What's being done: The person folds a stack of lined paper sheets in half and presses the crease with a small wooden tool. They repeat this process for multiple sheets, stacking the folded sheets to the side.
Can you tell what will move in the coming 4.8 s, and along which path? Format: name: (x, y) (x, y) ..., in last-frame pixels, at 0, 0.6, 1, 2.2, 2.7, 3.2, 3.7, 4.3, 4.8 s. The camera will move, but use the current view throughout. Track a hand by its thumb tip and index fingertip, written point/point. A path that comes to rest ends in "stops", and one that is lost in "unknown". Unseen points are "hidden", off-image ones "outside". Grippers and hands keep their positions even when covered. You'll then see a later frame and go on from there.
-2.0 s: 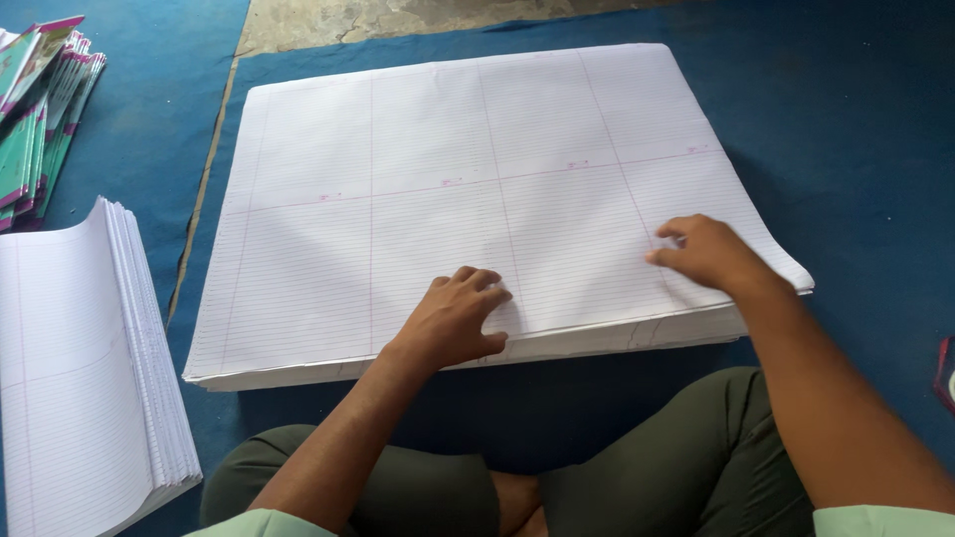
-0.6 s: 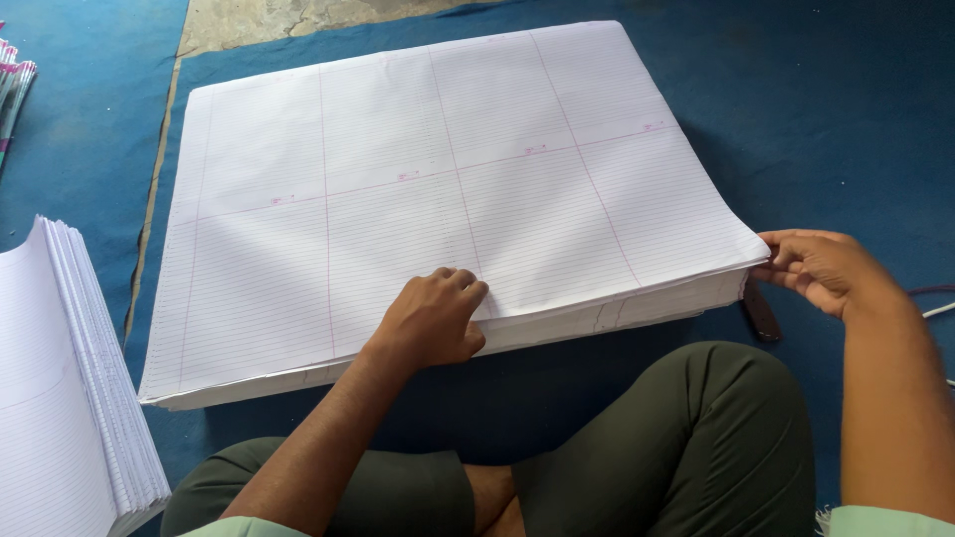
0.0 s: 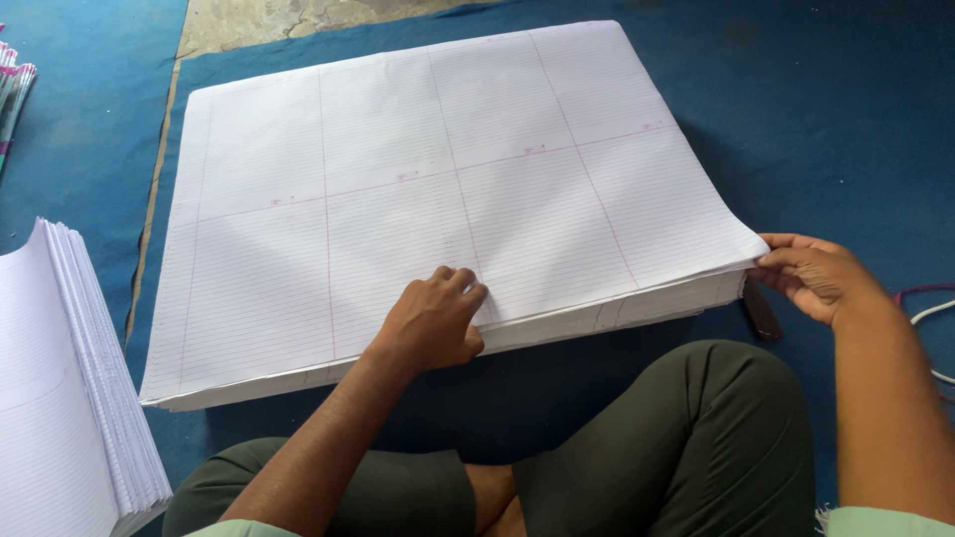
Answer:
left hand: (462, 335)/(473, 293) (464, 335)/(473, 294) (485, 332)/(478, 296) (485, 331)/(476, 293) (485, 332)/(474, 295) (484, 332)/(475, 294) (516, 319)/(497, 287) (603, 281)/(620, 294) (491, 305)/(507, 304)
right hand: (761, 254)/(758, 241) (779, 209)/(753, 243) (755, 232)/(767, 239) (755, 263)/(753, 244) (748, 267)/(747, 249) (749, 243)/(752, 242) (752, 223)/(751, 235) (757, 212)/(760, 226) (753, 227)/(755, 236)

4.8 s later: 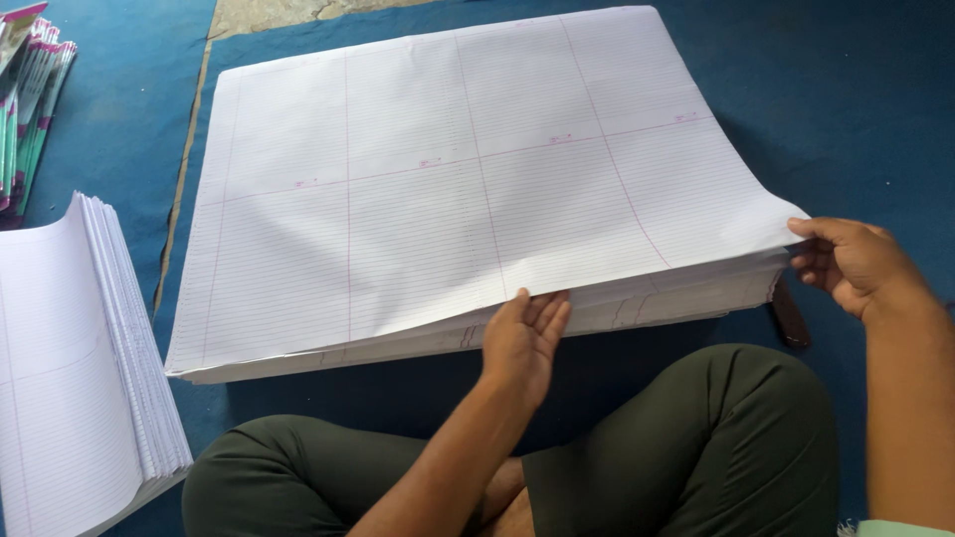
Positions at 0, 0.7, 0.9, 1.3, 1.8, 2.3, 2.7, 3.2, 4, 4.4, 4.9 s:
left hand: (518, 293)/(533, 293) (288, 327)/(302, 331) (222, 332)/(239, 329) (169, 341)/(177, 350) (190, 345)/(182, 347) (189, 347)/(188, 345) stops
right hand: (795, 224)/(797, 233) (788, 234)/(797, 243) (787, 240)/(800, 246) (798, 244)/(805, 255) (797, 246)/(807, 254) (795, 249)/(804, 253) (795, 249)/(805, 252) (793, 248)/(801, 252) (790, 244)/(799, 249) stops

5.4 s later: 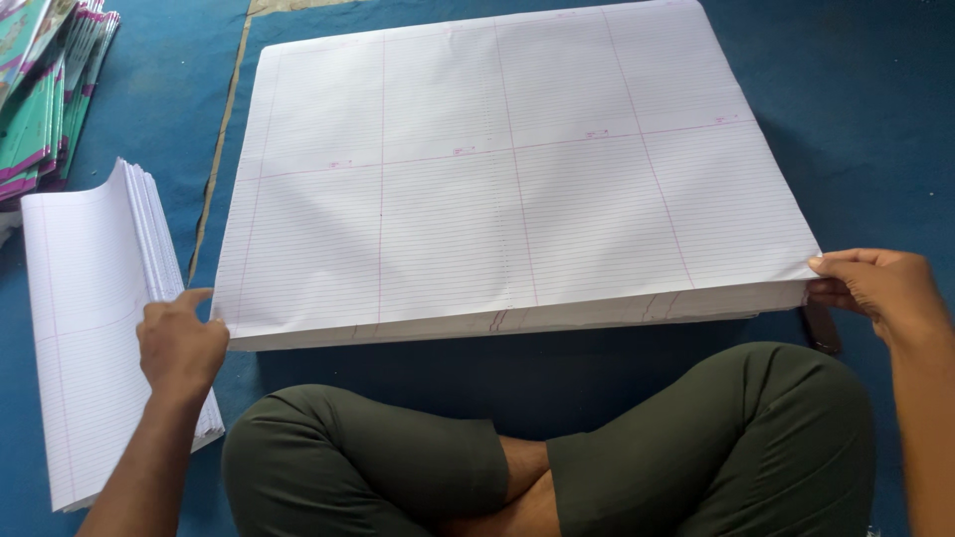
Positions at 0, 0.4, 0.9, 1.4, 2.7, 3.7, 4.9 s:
bunch of large lined paper sheets: (489, 158) (487, 159) (479, 163) (474, 165) stops
left hand: (219, 322)/(204, 295) (311, 274)/(311, 258) (521, 276)/(521, 275) (677, 305)/(691, 285) (768, 264)/(761, 265) (731, 215)/(716, 205) (654, 149)/(666, 165)
right hand: (818, 259)/(824, 265) (816, 261)/(820, 267) (805, 265)/(807, 270) (796, 267)/(796, 273) (842, 247)/(802, 269) (809, 256)/(816, 288) (761, 307)/(796, 327)

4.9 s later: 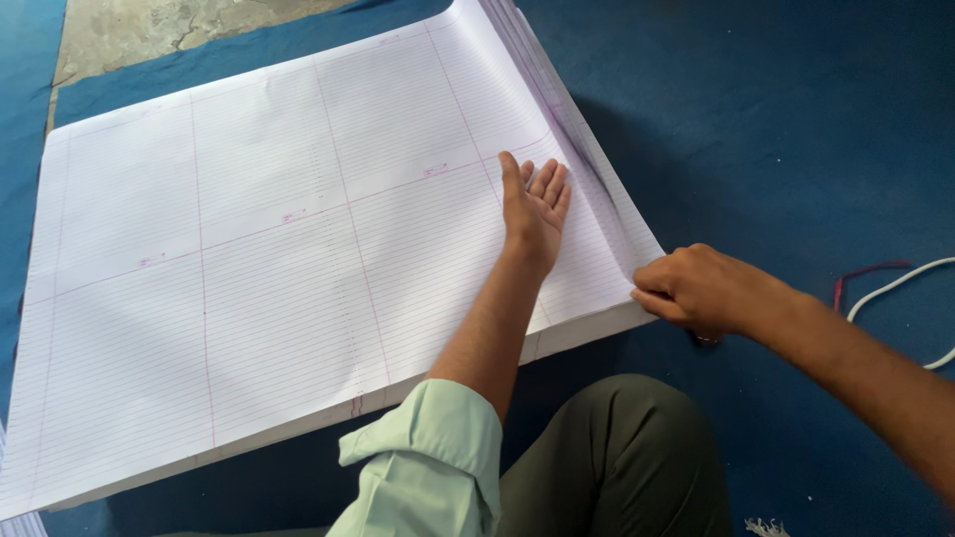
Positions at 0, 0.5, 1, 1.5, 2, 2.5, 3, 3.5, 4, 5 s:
left hand: (504, 159)/(531, 167) (469, 145)/(505, 153) (476, 137)/(500, 147) (555, 130)/(511, 131) (554, 134)/(511, 131) (549, 138)/(518, 130) (544, 150)/(544, 127) (560, 140)/(542, 135) stops
right hand: (632, 298)/(666, 310) (645, 313)/(672, 313) (649, 320)/(675, 319) (651, 328)/(673, 327) stops

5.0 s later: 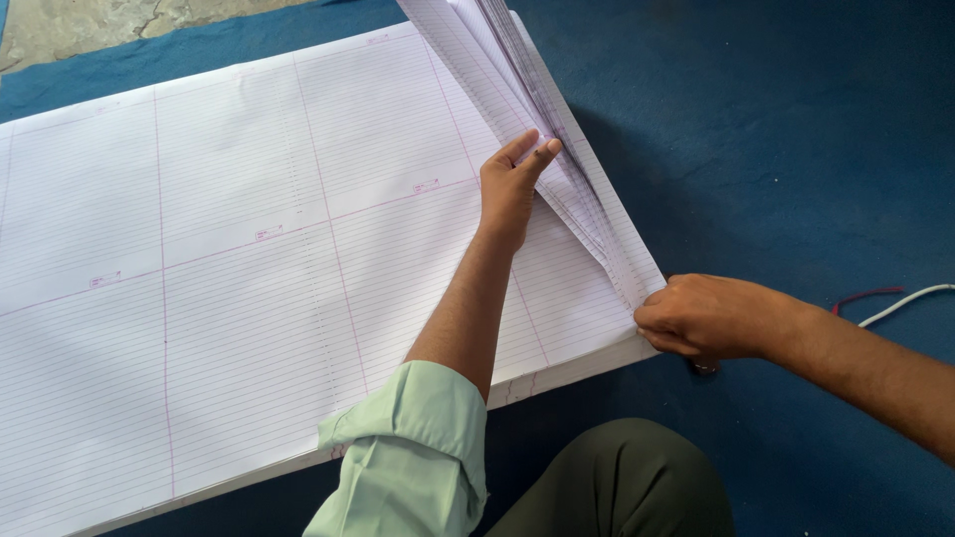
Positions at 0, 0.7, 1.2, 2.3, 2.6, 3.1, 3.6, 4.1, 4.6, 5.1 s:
left hand: (555, 142)/(536, 136) (550, 150)/(553, 151) (550, 145)/(547, 161) (538, 148)/(540, 136) (541, 135)/(542, 138) (545, 136)/(539, 138) (543, 154)/(539, 141) (534, 151)/(546, 145) (552, 140)/(549, 142) (547, 145)/(549, 157)

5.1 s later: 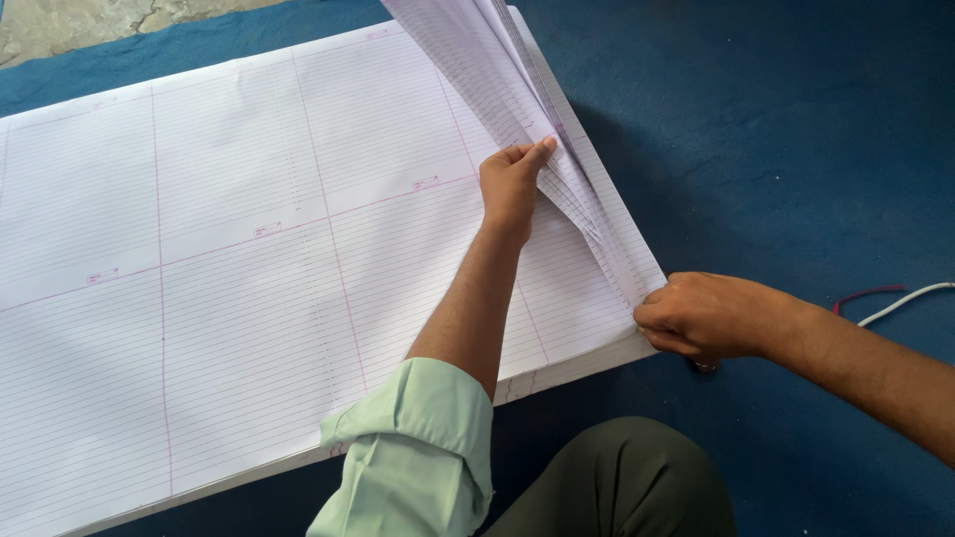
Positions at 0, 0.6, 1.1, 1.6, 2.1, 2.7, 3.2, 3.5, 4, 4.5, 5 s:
left hand: (550, 141)/(552, 154) (550, 143)/(551, 158) (547, 142)/(549, 160) (532, 156)/(504, 125) (556, 135)/(539, 140) (551, 139)/(544, 142) (539, 140)/(539, 161) (540, 142)/(537, 163) (553, 135)/(501, 106) (565, 163)/(558, 144) (586, 196)/(590, 180)
right hand: (643, 339)/(665, 342) (641, 341)/(665, 343) (641, 339)/(665, 343) (642, 339)/(666, 344) (641, 341)/(662, 343) (643, 340)/(665, 342) (641, 327)/(692, 319) (604, 195)/(612, 205) (599, 166)/(605, 172) (608, 184)/(615, 164) (612, 174)/(613, 177)

